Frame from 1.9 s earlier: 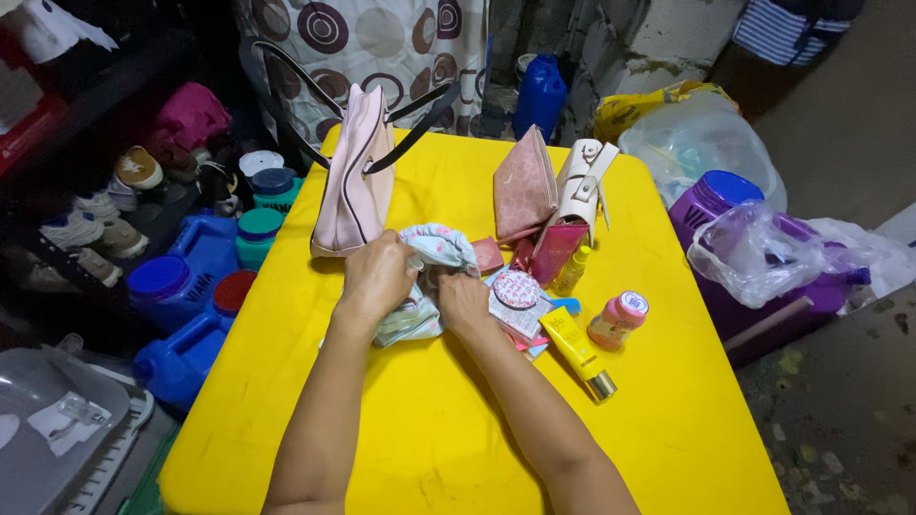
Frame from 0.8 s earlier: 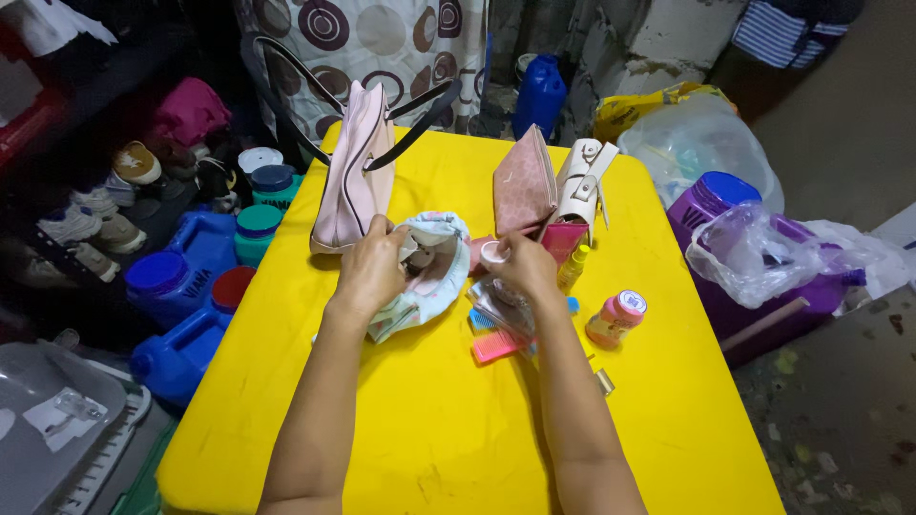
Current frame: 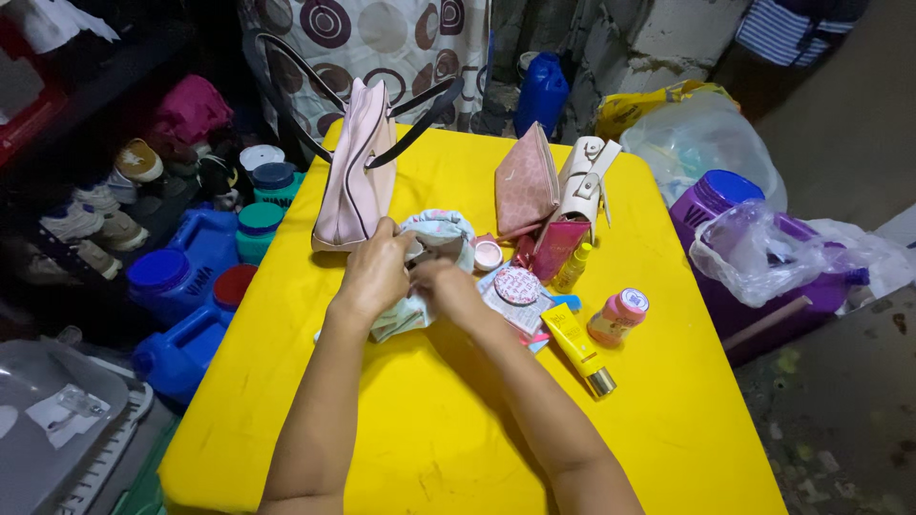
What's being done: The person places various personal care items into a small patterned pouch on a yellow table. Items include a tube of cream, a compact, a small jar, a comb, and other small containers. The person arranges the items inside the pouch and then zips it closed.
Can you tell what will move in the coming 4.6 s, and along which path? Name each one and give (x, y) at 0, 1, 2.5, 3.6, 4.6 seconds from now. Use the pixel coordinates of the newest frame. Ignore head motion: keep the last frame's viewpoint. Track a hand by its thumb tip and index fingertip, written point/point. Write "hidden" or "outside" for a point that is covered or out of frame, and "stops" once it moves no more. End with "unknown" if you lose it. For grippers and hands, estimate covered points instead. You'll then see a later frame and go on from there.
long thin makeup brush: hidden hidden (462, 277) (513, 258) (530, 276)
black cosmetic stick: hidden hidden (467, 272) hidden (521, 276)
right hand: (420, 289)/(412, 280) (424, 306)/(413, 294) (452, 258)/(439, 248) (523, 264)/(521, 248) (434, 295)/(432, 289)

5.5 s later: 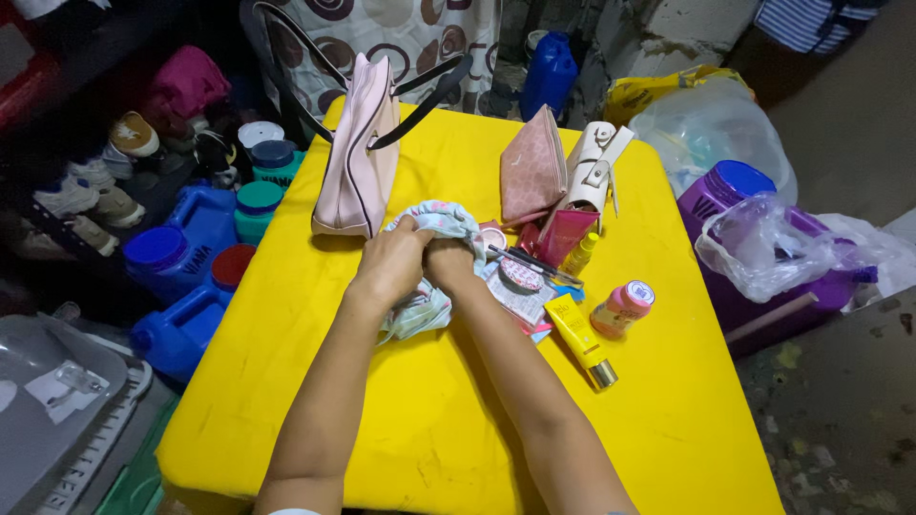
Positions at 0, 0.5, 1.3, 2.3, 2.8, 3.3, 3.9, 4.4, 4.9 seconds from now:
light blue patterned pouch: (429, 272) (429, 267) (432, 267) (432, 269) (434, 274) (435, 275) (429, 272) (430, 264) (423, 252)
left hand: (410, 256)/(428, 236) (417, 255)/(427, 237) (407, 244)/(419, 223) (416, 248)/(440, 221) (409, 254)/(438, 227) (420, 261)/(444, 235) (415, 250)/(434, 223) (408, 243)/(418, 219) (391, 225)/(399, 196)
right hand: (422, 258)/(426, 247) (425, 262)/(423, 254) (504, 251)/(509, 241) (437, 284)/(421, 273) (432, 327)/(416, 297) (430, 291)/(422, 276) (427, 282)/(426, 268) (437, 279)/(429, 275) (508, 253)/(510, 243)

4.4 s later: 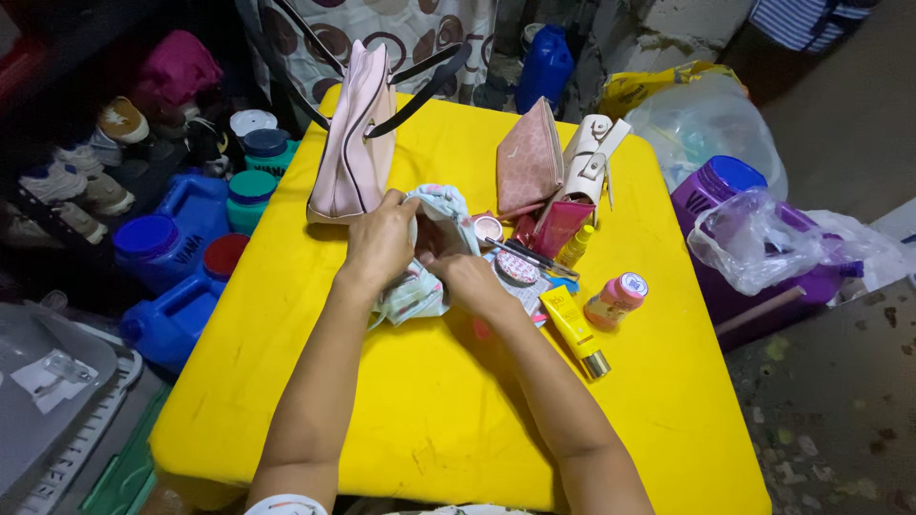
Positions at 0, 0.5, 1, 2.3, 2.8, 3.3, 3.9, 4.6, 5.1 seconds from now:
small round purple container: hidden (467, 263) (464, 265) (441, 245) hidden hidden hidden hidden hidden
long thin makeup brush: (535, 256) (535, 256) (535, 256) (535, 256) (517, 249) (502, 243) (507, 240) (484, 220) hidden
short dark eyeliner pencil: hidden (494, 244) hidden hidden (467, 256) stops
left hand: (405, 234)/(416, 210) (389, 215)/(397, 187) (383, 218)/(389, 190) (400, 228)/(411, 195) (387, 222)/(393, 187) (386, 220)/(390, 187) (388, 222)/(394, 188) stops
right hand: (434, 271)/(425, 267) (504, 246)/(507, 236) (459, 282)/(469, 243) (462, 258)/(443, 228) (501, 231)/(498, 214) (514, 247)/(510, 236) (506, 234)/(505, 226) (478, 225)/(491, 202) (435, 266)/(426, 235)

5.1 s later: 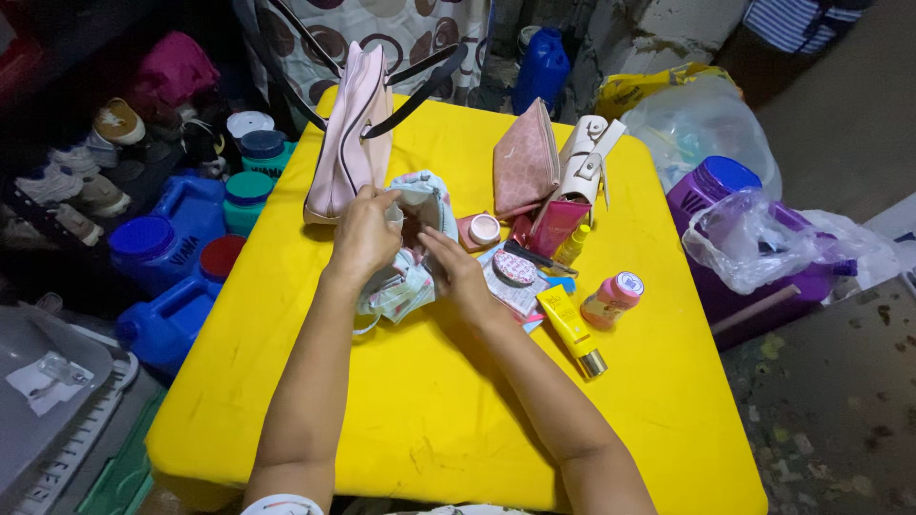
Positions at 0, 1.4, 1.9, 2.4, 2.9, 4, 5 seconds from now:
small round pale pink jar: (484, 227) (484, 227) (484, 227) (484, 227) (484, 227) (482, 218) (410, 241)
black cosmetic stick: (527, 255) (503, 212) (444, 226) hidden hidden hidden hidden
right hand: (432, 266)/(424, 236) (514, 209)/(523, 189) (457, 238)/(460, 220) (436, 270)/(417, 247) (492, 241)/(495, 221) (470, 231)/(492, 206) (422, 258)/(426, 228)

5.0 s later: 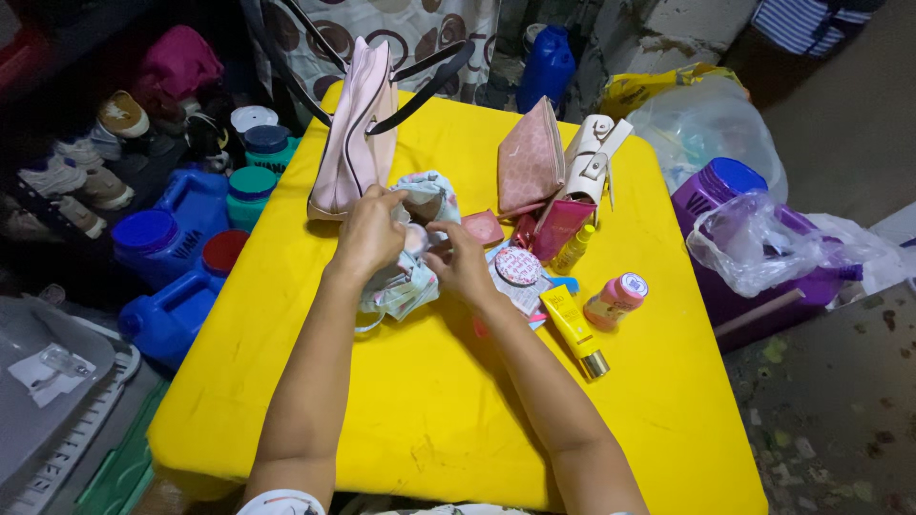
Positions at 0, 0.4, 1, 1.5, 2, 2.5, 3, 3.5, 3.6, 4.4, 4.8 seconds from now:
short dark eyeliner pencil: (466, 255) (466, 255) (462, 256) (459, 257) (459, 232) (433, 229) hidden hidden hidden hidden hidden
square pink compact: (482, 227) (482, 227) (482, 227) (482, 227) (482, 227) (482, 227) (482, 227) (475, 228) (475, 228) (459, 218) (423, 238)
right hand: (425, 256)/(430, 226) (504, 223)/(504, 210) (468, 265)/(461, 257) (466, 265)/(457, 253) (463, 228)/(465, 224) (440, 242)/(438, 227) (492, 227)/(493, 208) (467, 243)/(494, 222) (466, 245)/(494, 222) (467, 236)/(472, 211) (419, 254)/(426, 219)

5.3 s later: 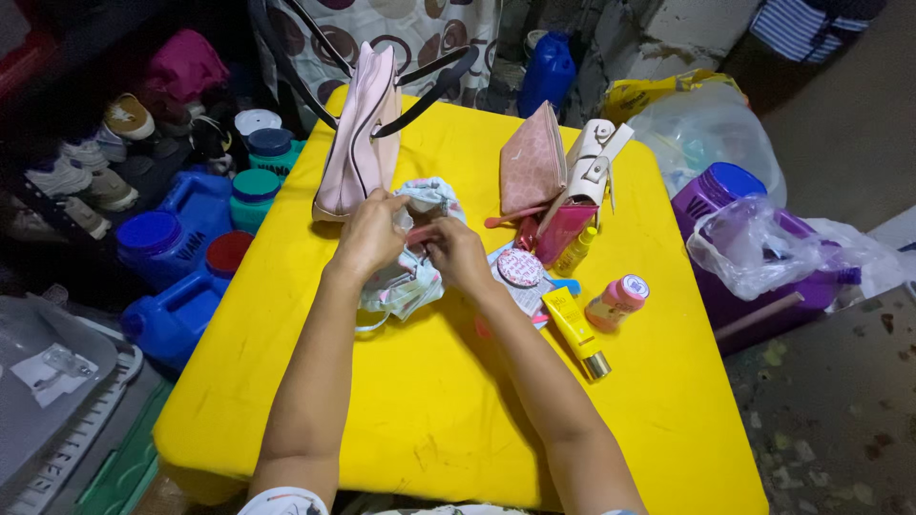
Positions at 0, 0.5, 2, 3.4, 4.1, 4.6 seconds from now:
red cosmetic tube: (527, 233) hidden (490, 224) hidden hidden hidden
thin coral makeup applicator: (511, 217) (511, 217) (511, 217) (511, 217) (505, 222) (496, 207)
right hand: (429, 248)/(426, 234) (500, 234)/(497, 222) (512, 207)/(516, 194) (468, 231)/(459, 220) (511, 224)/(511, 211) (503, 211)/(510, 192)

